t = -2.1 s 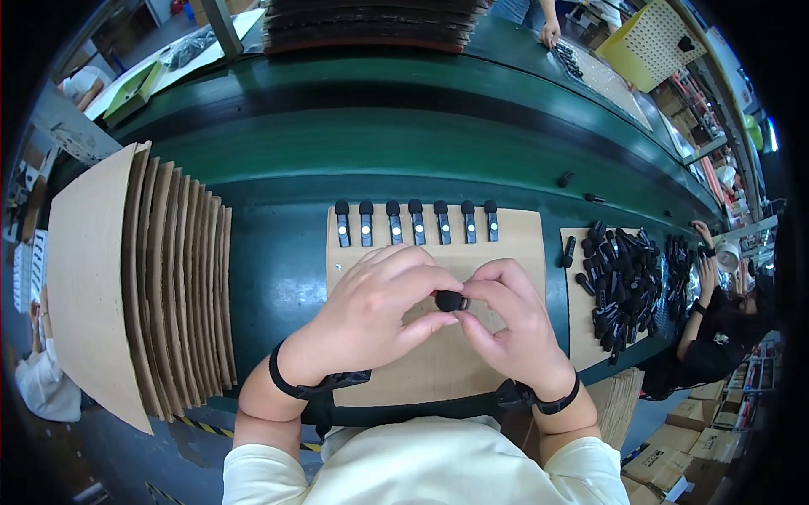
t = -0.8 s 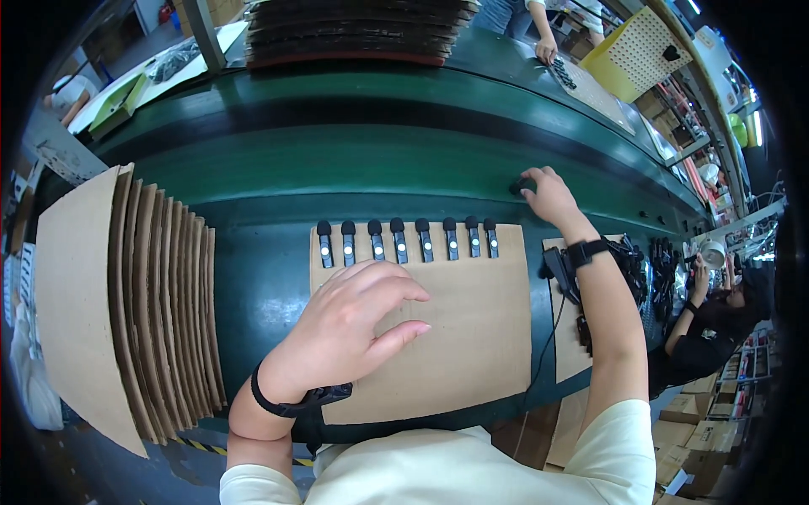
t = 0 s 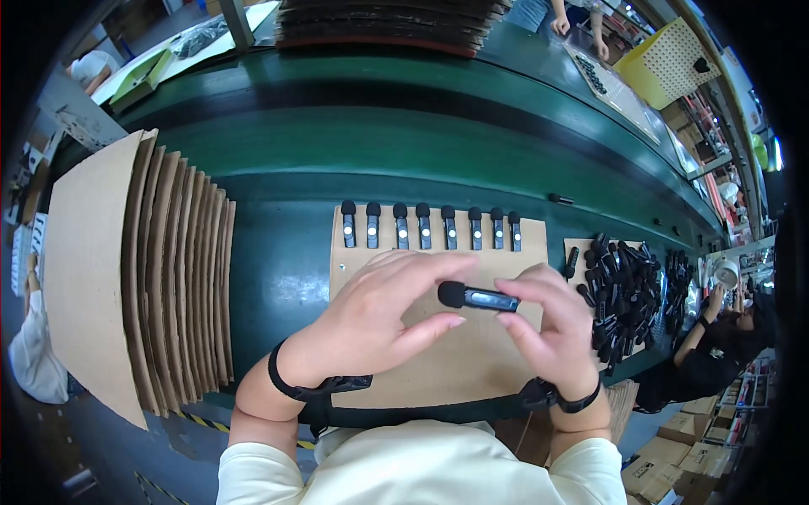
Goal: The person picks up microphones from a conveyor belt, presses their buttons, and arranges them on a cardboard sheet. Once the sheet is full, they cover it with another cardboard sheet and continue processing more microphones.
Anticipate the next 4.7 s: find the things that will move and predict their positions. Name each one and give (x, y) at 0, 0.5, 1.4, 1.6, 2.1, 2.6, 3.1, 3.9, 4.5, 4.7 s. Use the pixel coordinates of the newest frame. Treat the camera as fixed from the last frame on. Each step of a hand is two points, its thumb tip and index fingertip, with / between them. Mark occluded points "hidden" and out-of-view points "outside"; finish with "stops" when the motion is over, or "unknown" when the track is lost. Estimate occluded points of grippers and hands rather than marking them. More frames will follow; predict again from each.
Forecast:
black clip-on microphone: (478, 298) (467, 324) (473, 314) (473, 308) (538, 236) stops
black clip-on microphone: (561, 199) (561, 199) (561, 199) (561, 199) (561, 199) (561, 199) (484, 180) (515, 305) (516, 322) (506, 317)
left hand: (454, 317)/(467, 279) (449, 326)/(464, 300) (449, 330)/(462, 297) (452, 323)/(465, 290) (442, 313)/(452, 285) (440, 315)/(451, 286) (434, 312)/(442, 285) (446, 322)/(457, 295) (453, 330)/(464, 298) (453, 328)/(466, 295)
right hand: (497, 316)/(498, 285) (478, 335)/(489, 299) (475, 322)/(489, 298) (478, 318)/(486, 294) (537, 245)/(547, 243) (537, 235)/(548, 233) (487, 184)/(488, 176) (469, 321)/(481, 295) (478, 330)/(488, 310) (477, 332)/(491, 303)

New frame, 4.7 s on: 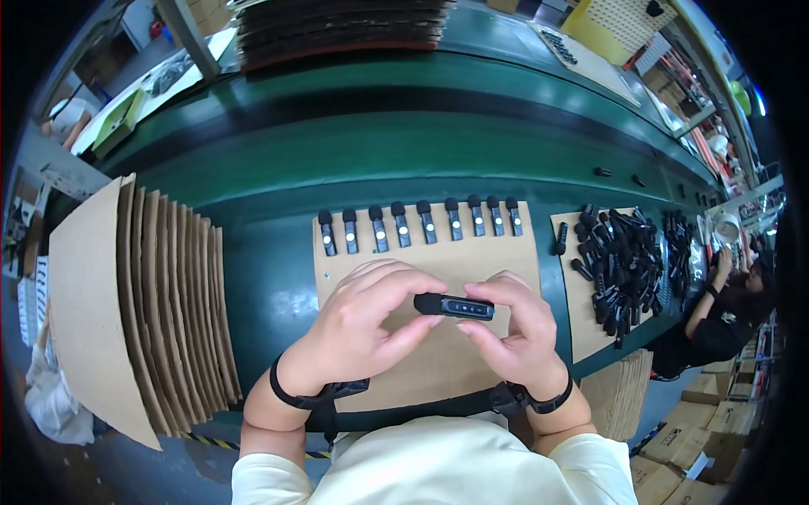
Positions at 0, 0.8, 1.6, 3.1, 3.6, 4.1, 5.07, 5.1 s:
black clip-on microphone: (454, 306) (443, 312) (451, 319) (332, 292) (335, 280) stops
black clip-on microphone: (603, 172) (603, 172) (603, 172) (603, 172) (603, 172) (603, 172) (465, 375) (465, 376)
left hand: (433, 321)/(439, 287) (434, 328)/(445, 296) (439, 327)/(452, 298) (331, 318)/(332, 295) (332, 309)/(333, 282) (315, 329)/(307, 303) (441, 390)/(442, 354) (443, 392)/(445, 357)
right hand: (459, 322)/(467, 292) (459, 324)/(464, 297) (455, 337)/(464, 306) (523, 315)/(524, 302) (528, 312)/(529, 298) (542, 185)/(539, 172) (471, 383)/(476, 362) (468, 386)/(473, 365)

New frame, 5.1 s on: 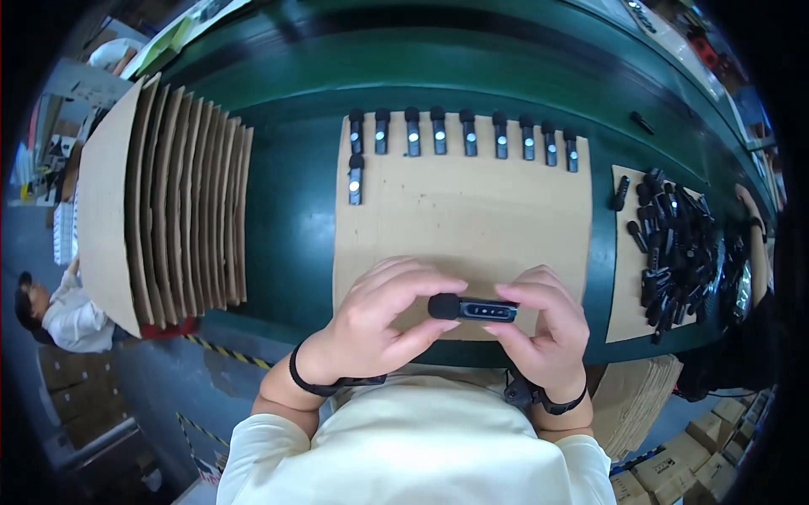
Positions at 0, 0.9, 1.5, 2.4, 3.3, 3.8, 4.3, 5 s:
black clip-on microphone: (473, 309) (453, 318) (461, 319) (373, 195) (373, 182) stops
black clip-on microphone: (643, 122) (643, 122) (643, 122) (643, 122) (643, 122) (541, 79) (554, 101) (536, 282)
left hand: (448, 329)/(457, 284) (443, 331)/(446, 306) (450, 326)/(464, 305) (364, 216)/(369, 198) (368, 242)/(364, 215) (357, 277)/(350, 260) (372, 279)/(367, 261) (457, 299)/(465, 273)
right hand: (479, 328)/(489, 301) (466, 337)/(478, 305) (469, 337)/(481, 311) (491, 298)/(493, 267) (541, 265)/(542, 229) (541, 93)/(541, 77) (542, 125)/(543, 109) (479, 307)/(488, 275)

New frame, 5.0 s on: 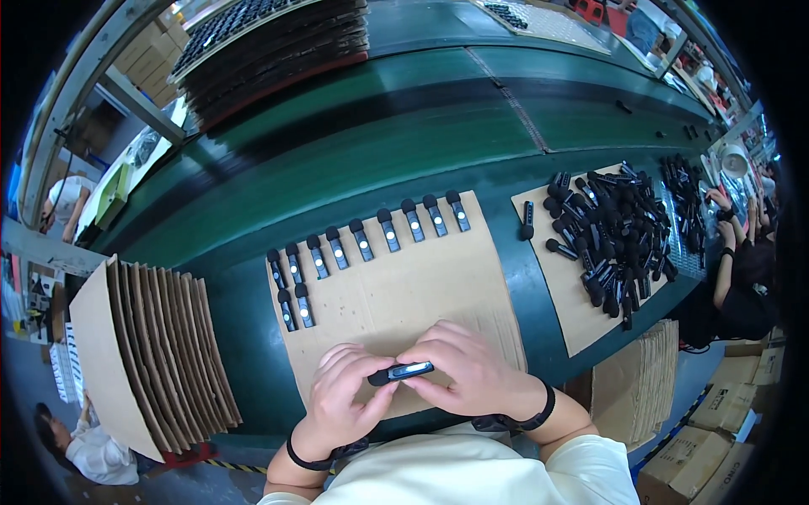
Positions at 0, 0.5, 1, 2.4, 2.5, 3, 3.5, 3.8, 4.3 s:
black clip-on microphone: (401, 372) (399, 377) (396, 378) (383, 375) (369, 376) (316, 311) (329, 300) stops
right hand: (411, 384)/(405, 358) (410, 384)/(403, 362) (408, 384)/(400, 363) (411, 382)/(407, 361) (407, 383)/(398, 364) (358, 320)/(342, 310) (363, 322)/(351, 315) (362, 328)/(348, 315) (479, 251)/(468, 232)

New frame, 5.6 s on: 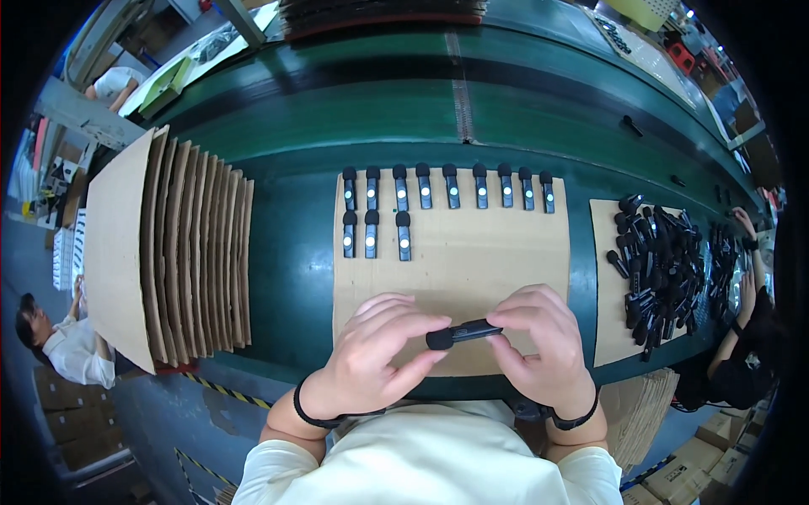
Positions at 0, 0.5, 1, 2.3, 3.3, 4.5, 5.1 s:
black clip-on microphone: (463, 333) (468, 341) (463, 336) (449, 339) (439, 280) (429, 231) (429, 231)
black clip-on microphone: (632, 126) (632, 126) (632, 126) (632, 126) (632, 126) (632, 126) (522, 90)
left hand: (437, 354)/(440, 320) (436, 356)/(445, 328) (444, 357)/(447, 320) (448, 351)/(447, 319) (372, 315)/(368, 289) (331, 274)/(315, 239) (328, 272)/(319, 245)
right hand: (495, 334)/(498, 316) (472, 347)/(479, 326) (465, 355)/(470, 328) (456, 347)/(466, 327) (455, 298)/(447, 280) (562, 141)/(559, 123) (560, 106)/(557, 96)

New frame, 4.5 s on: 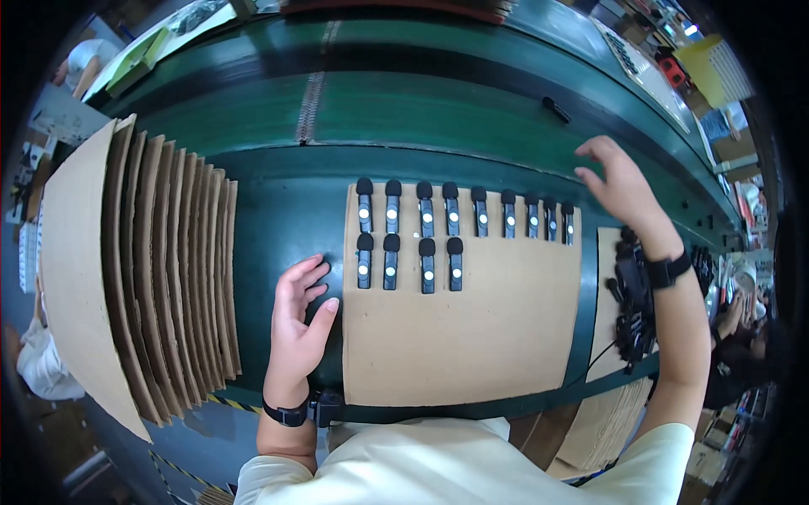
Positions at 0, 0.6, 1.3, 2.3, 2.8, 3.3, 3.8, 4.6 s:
black clip-on microphone: (556, 110) (560, 119) (511, 378) (497, 394) (488, 364) (482, 276) (483, 266) (483, 266)
black clip-on microphone: (548, 148) (548, 148) (548, 148) (548, 148) (548, 148) (548, 148) (548, 148) (500, 143)
left hand: (336, 302)/(315, 260) (332, 299)/(321, 268) (471, 382)/(486, 351) (493, 401)/(507, 381) (445, 379)/(454, 354) (356, 328)/(343, 283) (355, 331)/(341, 282) (331, 334)/(320, 302)
right hand: (584, 173)/(585, 154) (573, 127)/(571, 116) (521, 381)/(523, 359) (508, 391)/(520, 380) (499, 373)/(502, 360) (496, 304)/(494, 295) (509, 276)/(510, 258) (520, 156)/(524, 140)

